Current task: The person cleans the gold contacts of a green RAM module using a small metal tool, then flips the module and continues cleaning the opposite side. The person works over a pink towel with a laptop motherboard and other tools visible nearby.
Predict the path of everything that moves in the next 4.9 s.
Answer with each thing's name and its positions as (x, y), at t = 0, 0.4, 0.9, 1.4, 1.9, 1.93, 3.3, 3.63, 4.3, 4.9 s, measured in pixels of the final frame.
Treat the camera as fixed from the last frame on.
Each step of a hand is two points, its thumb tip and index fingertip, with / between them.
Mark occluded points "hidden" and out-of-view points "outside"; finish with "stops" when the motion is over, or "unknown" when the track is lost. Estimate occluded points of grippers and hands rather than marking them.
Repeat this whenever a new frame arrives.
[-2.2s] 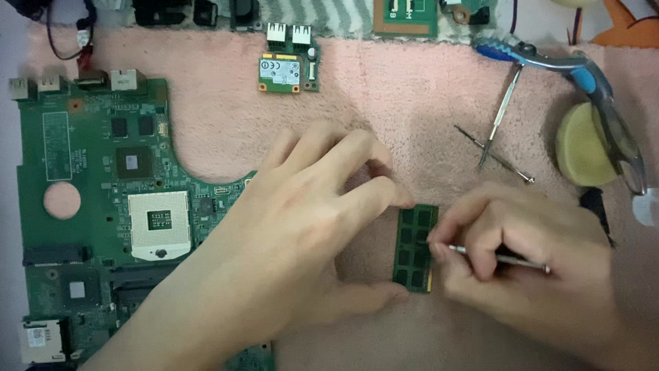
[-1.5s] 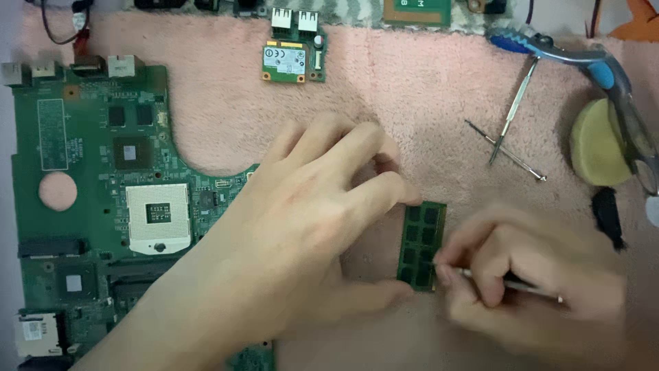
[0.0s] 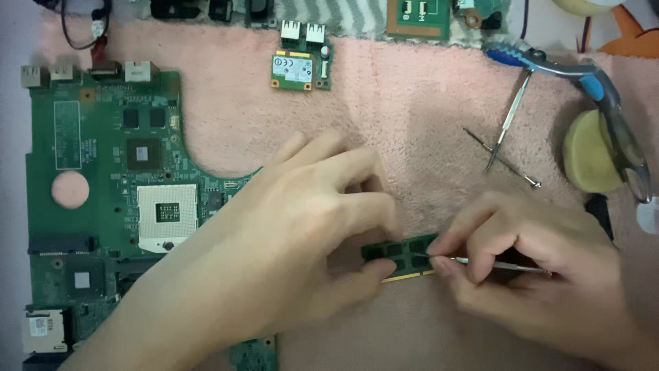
green RAM module: (404, 259) (401, 258) (402, 258) (402, 259) (402, 257) (403, 257) (404, 258) (423, 255) (428, 203) (421, 244)
small silver precision screwdriver: (486, 264) (478, 262) (477, 261) (478, 264) (481, 274) (480, 275) (484, 266) (532, 246) (607, 228) (514, 253)
left hand: (390, 266)/(376, 251) (390, 273)/(374, 256) (392, 264)/(377, 261) (394, 267)/(384, 261) (392, 272)/(384, 260) (393, 271)/(383, 261) (389, 273)/(378, 253) (380, 269)/(474, 205) (427, 213)/(427, 161) (407, 272)/(409, 239)
right hand: (433, 262)/(477, 284) (426, 266)/(469, 283) (430, 265)/(473, 285) (430, 267)/(473, 289) (439, 291)/(472, 303) (437, 288)/(473, 303) (432, 266)/(484, 290) (478, 244)/(547, 270) (544, 216)/(631, 251) (458, 247)/(519, 278)

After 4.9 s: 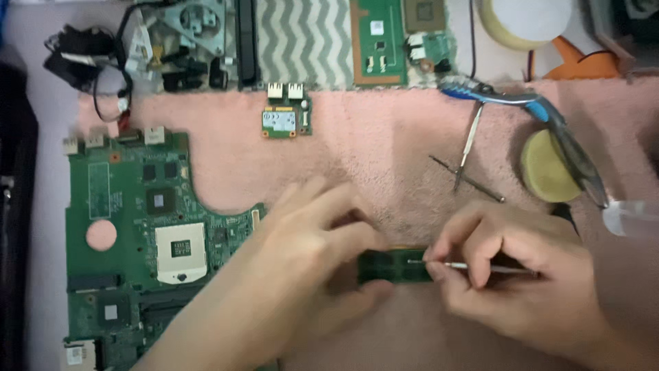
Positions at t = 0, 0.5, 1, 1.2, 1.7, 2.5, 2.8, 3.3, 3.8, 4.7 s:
small silver precision screwdriver: (477, 267) (464, 271) (463, 270) (465, 271) (465, 278) (474, 277) (506, 244) (465, 291) (469, 287) (466, 285)
left hand: (388, 290)/(385, 261) (387, 295)/(377, 258) (391, 291)/(376, 271) (389, 290)/(376, 273) (391, 292)/(374, 272) (393, 296)/(372, 266) (393, 296)/(379, 262) (389, 299)/(371, 265) (376, 288)/(376, 269) (376, 293)/(380, 266)
right hand: (431, 265)/(481, 289) (418, 267)/(463, 290) (418, 266)/(463, 291) (422, 271)/(466, 296) (420, 280)/(468, 301) (434, 293)/(479, 303) (466, 235)/(516, 265) (419, 290)/(473, 312) (423, 287)/(480, 311) (420, 293)/(469, 309)

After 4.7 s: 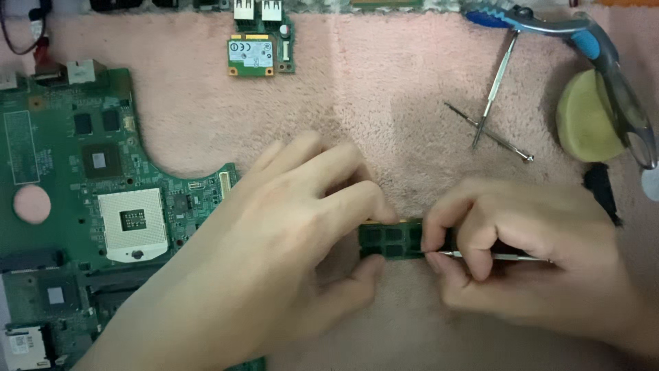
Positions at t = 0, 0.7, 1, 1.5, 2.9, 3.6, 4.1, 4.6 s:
green RAM module: (402, 239) (399, 241) (401, 244) (459, 181) (450, 165) (442, 177) (445, 165) (447, 181)
small silver precision screwdriver: (484, 256) (482, 263) (490, 266) (551, 181) (561, 142) (577, 146) (570, 170) (574, 161)
left hand: (375, 265)/(381, 234) (371, 263)/(370, 240) (374, 270)/(390, 238) (408, 200)/(399, 153) (383, 179)/(397, 154) (372, 186)/(391, 142) (392, 201)/(405, 129) (383, 212)/(426, 151)
right hand: (427, 264)/(488, 284) (431, 272)/(495, 288) (433, 280)/(502, 291) (485, 197)/(521, 173) (525, 172)/(520, 165) (503, 185)/(512, 188) (512, 189)/(521, 166) (511, 182)/(531, 164)

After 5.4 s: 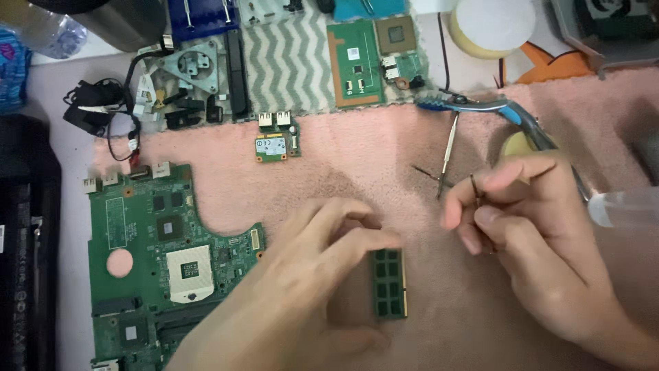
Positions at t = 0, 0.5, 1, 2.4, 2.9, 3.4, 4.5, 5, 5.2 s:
green RAM module: (389, 283) (387, 279) (375, 269) (381, 268) (383, 268) (383, 264) (380, 270) stops
small silver precision screwdriver: (477, 201) (502, 213) (487, 241) (476, 205) (458, 255) (456, 268) (447, 247) stops
left hand: (378, 337)/(402, 246) (385, 330)/(383, 241) (380, 308)/(376, 230) (385, 313)/(380, 232) (388, 313)/(378, 232) (394, 268)/(387, 263) (389, 315)/(379, 236) (388, 316)/(378, 239) (386, 315)/(379, 243)
right hand: (489, 216)/(495, 192) (501, 208)/(489, 160) (446, 238)/(430, 223) (466, 208)/(450, 219) (414, 257)/(441, 259) (406, 298)/(424, 272) (406, 237)/(417, 245) (409, 241)/(407, 241) (406, 244)/(407, 242)

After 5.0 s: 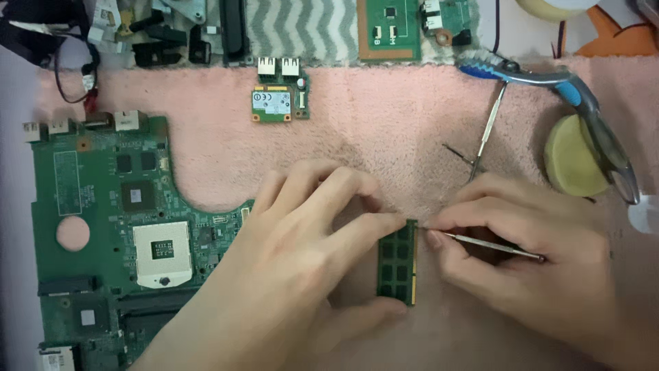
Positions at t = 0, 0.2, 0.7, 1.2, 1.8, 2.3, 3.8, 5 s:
green RAM module: (396, 262) (397, 262) (398, 261) (398, 262) (399, 261) (400, 262) (394, 244) (393, 245)
small silver precision screwdriver: (481, 242) (480, 242) (479, 242) (480, 246) (481, 258) (479, 261) (475, 257) (474, 277)
left hand: (399, 313)/(399, 225) (398, 311)/(400, 230) (399, 316)/(404, 223) (401, 313)/(402, 223) (403, 313)/(400, 222) (401, 313)/(403, 223) (395, 294)/(400, 204) (399, 294)/(401, 205)
right hand: (432, 229)/(430, 229) (428, 232)/(430, 230) (429, 230)/(431, 228) (428, 234)/(437, 235) (428, 247)/(433, 246) (427, 248)/(431, 250) (425, 247)/(430, 246) (416, 259)/(432, 267)

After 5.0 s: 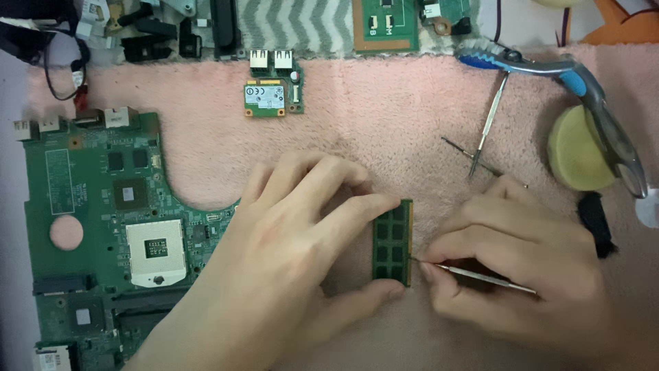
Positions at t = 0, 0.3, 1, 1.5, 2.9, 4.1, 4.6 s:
green RAM module: (391, 243) (393, 243) (394, 244) (394, 244) (399, 246) (414, 279) (407, 274)
small silver precision screwdriver: (475, 275) (476, 277) (474, 279) (473, 288) (514, 239) (529, 235) (468, 255)
left hand: (398, 293)/(398, 202) (398, 292)/(397, 202) (396, 290)/(397, 203) (401, 286)/(401, 200) (366, 290)/(421, 212) (411, 330)/(443, 194) (411, 327)/(425, 181)
right hand: (415, 258)/(431, 265) (415, 260)/(432, 266) (415, 261)/(432, 268) (415, 267)/(433, 277) (455, 227)/(459, 226) (474, 226)/(478, 223) (417, 250)/(418, 241)

